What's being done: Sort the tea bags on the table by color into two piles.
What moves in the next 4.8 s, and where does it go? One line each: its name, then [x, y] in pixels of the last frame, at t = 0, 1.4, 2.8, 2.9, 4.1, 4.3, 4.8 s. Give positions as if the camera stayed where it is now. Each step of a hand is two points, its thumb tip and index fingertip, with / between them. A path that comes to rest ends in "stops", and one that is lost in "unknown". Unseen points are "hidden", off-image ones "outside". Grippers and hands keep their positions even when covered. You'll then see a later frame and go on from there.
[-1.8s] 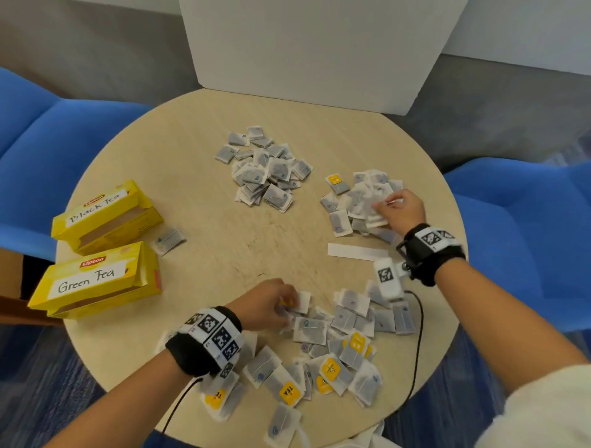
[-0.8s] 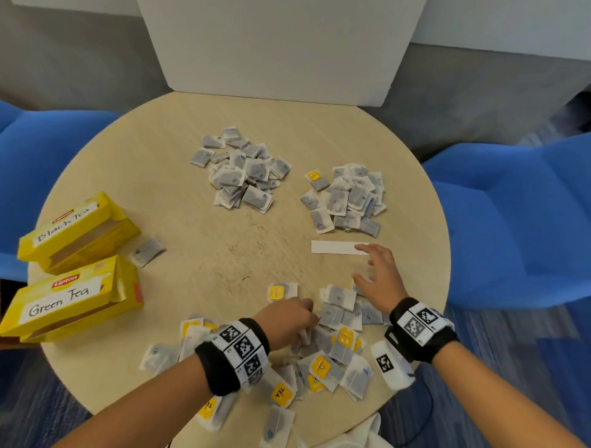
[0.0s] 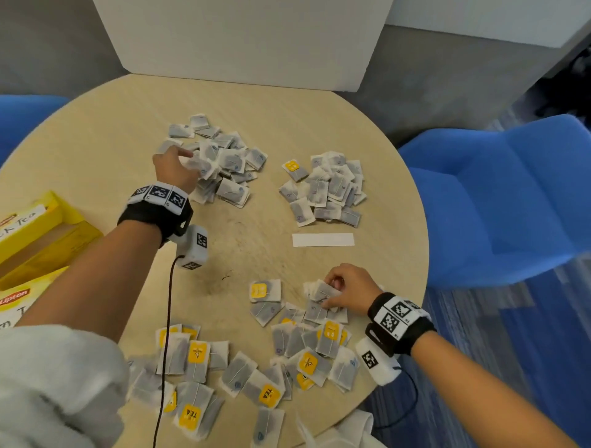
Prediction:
tea bag with yellow tag: [265, 290] [265, 290] [290, 313] [290, 315] hidden hidden hidden
grey tea bag: [265, 312] [266, 306] [275, 324] [273, 326] [299, 293] [302, 290] [298, 281]
grey tea bag: [320, 291] [317, 283] [347, 178] [341, 190] hidden hidden hidden
left hand: [196, 167]/[188, 157] [271, 315]/[255, 296] [272, 322]/[272, 306] [271, 334]/[271, 313] [295, 292]/[291, 263] [301, 294]/[296, 266] [295, 276]/[286, 257]
right hand: [321, 304]/[325, 285] [317, 298]/[312, 277] [336, 185]/[342, 187] [331, 190]/[346, 191] [339, 191]/[349, 186] [337, 190]/[341, 190] [342, 307]/[340, 291]

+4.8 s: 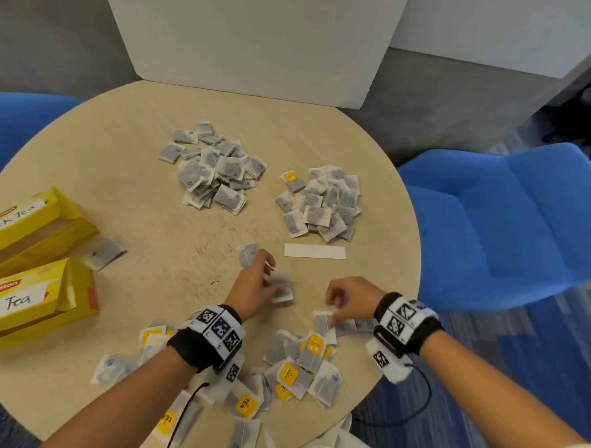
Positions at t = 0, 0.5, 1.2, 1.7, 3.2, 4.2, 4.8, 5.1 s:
grey tea bag: [281, 290] [271, 268] [274, 257] [305, 229] [290, 194] hidden hidden hidden
grey tea bag: [323, 325] [323, 318] [292, 277] hidden hidden hidden hidden hidden
grey tea bag: [345, 326] [345, 326] [345, 326] [345, 326] [345, 326] [358, 325] [281, 303] [257, 301]
left hand: [283, 285]/[275, 266] [264, 270]/[270, 253] [284, 260]/[284, 265] [306, 229]/[303, 224] [295, 200]/[287, 179] [237, 278]/[243, 257] [154, 359]/[131, 311] [160, 349]/[148, 318]
right hand: [328, 320]/[327, 304] [330, 323]/[330, 307] [293, 288]/[300, 277] [329, 247]/[328, 236] [342, 294]/[344, 275] [362, 325]/[365, 306] [308, 279]/[309, 272] [293, 278]/[290, 272]

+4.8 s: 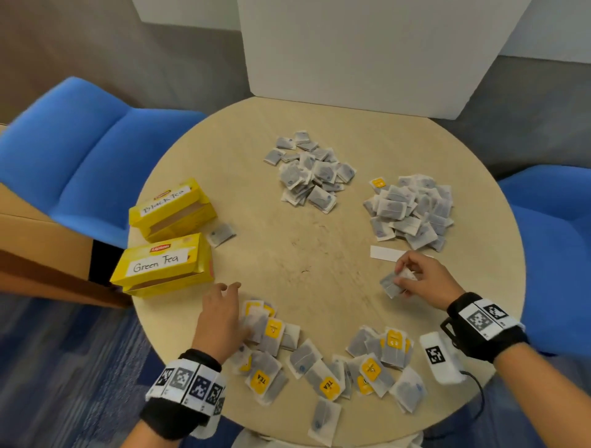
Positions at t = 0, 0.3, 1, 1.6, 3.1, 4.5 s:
grey tea bag: [394, 284] [379, 280] hidden hidden hidden hidden
tea bag with yellow tag: [253, 308] [253, 308] [284, 279] [293, 272] [417, 204] hidden
grey tea bag: [256, 324] [261, 317] [281, 293] [290, 290] [296, 264] [299, 254]
left hand: [252, 327]/[238, 283] [258, 319]/[250, 292] [290, 295]/[273, 283] [288, 276]/[287, 262] [291, 261]/[291, 261] [295, 253]/[297, 241]
right hand: [396, 280]/[398, 274] [380, 278]/[379, 271] [331, 228]/[322, 194] [303, 291]/[297, 270] [403, 212]/[413, 202] [340, 258]/[352, 250]

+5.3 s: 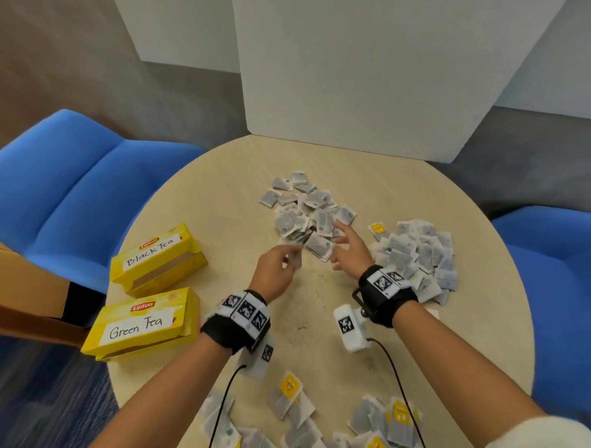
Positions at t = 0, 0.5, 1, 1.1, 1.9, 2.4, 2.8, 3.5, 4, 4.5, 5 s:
grey tea bag: [295, 259] [298, 221] hidden hidden hidden hidden hidden hidden hidden hidden hidden
grey tea bag: [366, 414] [366, 414] [366, 414] [365, 415] [384, 360] [428, 260] hidden hidden hidden hidden hidden
tea bag with yellow tag: [285, 393] [285, 393] [285, 393] [285, 393] [287, 394] [289, 395] [297, 364] [349, 349] [398, 371] [400, 316] [423, 255]
tea bag with yellow tag: hidden hidden hidden hidden hidden hidden [307, 394] [307, 394] [305, 394] [336, 350] [349, 329]
left hand: [293, 257]/[301, 242] [308, 253]/[308, 226] [347, 417]/[354, 389] [358, 409]/[366, 387] [374, 357]/[376, 340] [282, 393]/[294, 370] [300, 367]/[297, 362] [349, 353]/[346, 358] [306, 394]/[302, 371] [324, 347]/[332, 354] [343, 338]/[341, 341]
right hand: [336, 246]/[331, 223] [398, 326]/[391, 313] [405, 439]/[388, 401] [408, 428]/[396, 406] [395, 362]/[390, 340] [417, 258]/[421, 258] [391, 293]/[395, 286] [354, 343]/[351, 344] [395, 368]/[398, 368] [404, 322]/[392, 314] [376, 298]/[376, 258]

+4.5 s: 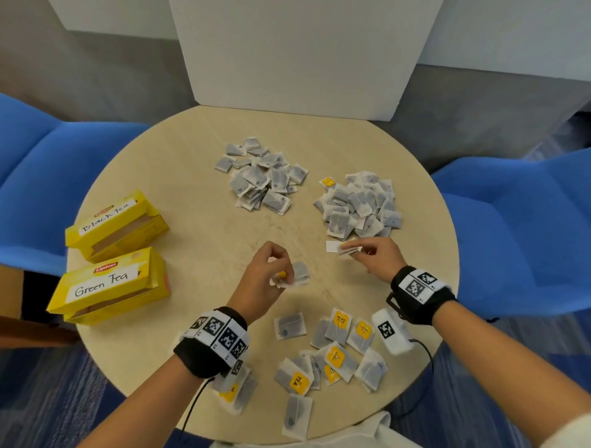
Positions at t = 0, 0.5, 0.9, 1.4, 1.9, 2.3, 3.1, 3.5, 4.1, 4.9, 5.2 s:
tea bag with yellow tag: [349, 249] [368, 199] [368, 199] [368, 199] [368, 199] [368, 199] [368, 199] [368, 199] [368, 199] [368, 199] hidden
tea bag with yellow tag: [292, 274] [299, 252] [306, 251] [313, 237] [273, 201] [271, 207] [271, 207] [271, 207] [271, 207] [271, 207] hidden
grey tea bag: hidden hidden [296, 262] [283, 250] [262, 262] [285, 254] hidden hidden hidden hidden hidden
grey tea bag: [290, 325] [290, 325] [290, 325] [290, 325] [290, 325] [290, 325] [288, 309] [291, 292] [295, 274] [290, 247] [261, 197]
tea bag with yellow tag: [339, 325] [339, 325] [339, 325] [339, 325] [339, 325] [338, 326] [337, 328] [327, 303] [328, 252] [316, 237] [377, 200]
left hand: [283, 278]/[289, 280] [297, 263]/[293, 263] [292, 266]/[287, 265] [281, 259]/[274, 259] [257, 274]/[258, 266] [268, 272]/[272, 271] [284, 316]/[286, 300] [290, 298]/[288, 283] [289, 268]/[293, 274] [298, 253]/[301, 256] [266, 206]/[262, 196]
right hand: [351, 252]/[341, 246] [324, 231]/[321, 197] [316, 257]/[308, 245] [322, 234]/[311, 228] [280, 190]/[281, 186] [293, 259]/[290, 248] [341, 340]/[313, 316] [327, 314]/[326, 299] [328, 261]/[314, 253] [324, 232]/[318, 220] [366, 208]/[375, 195]

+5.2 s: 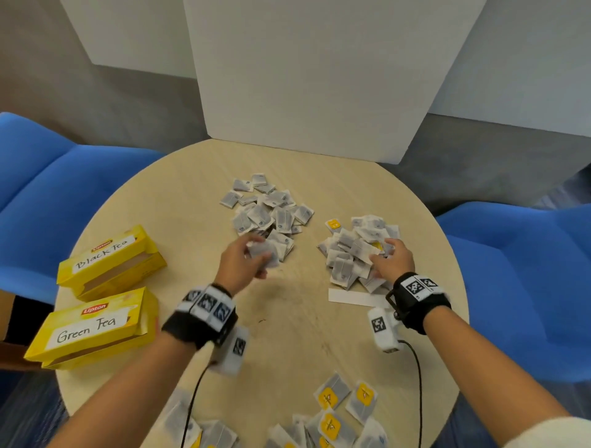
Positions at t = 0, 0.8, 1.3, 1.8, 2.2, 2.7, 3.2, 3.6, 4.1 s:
tea bag with yellow tag: [331, 393] [330, 400] [331, 411] [337, 386] [317, 366] [339, 345] [312, 327] [311, 305] [361, 249]
tea bag with yellow tag: outside outside outside [292, 381] [296, 369] [293, 339] [286, 311] [280, 298] [282, 287]
tea bag with yellow tag: [334, 429] [334, 429] [334, 429] [317, 399] [334, 390] stops
grey tea bag: outside outside outside [295, 403] stops
left hand: [268, 252]/[265, 241] [279, 299]/[276, 273] outside/[302, 422] [296, 402]/[285, 394] [316, 384]/[311, 360] [299, 343]/[292, 355] [292, 312]/[299, 327] [287, 304]/[291, 310] [286, 292]/[289, 301]
right hand: [371, 257]/[381, 243] [330, 445]/[313, 384] [329, 440]/[312, 400] [321, 403]/[326, 386] [317, 375]/[325, 368] [331, 350]/[337, 322] [326, 335]/[329, 340] [330, 304]/[316, 302] [361, 254]/[358, 239]

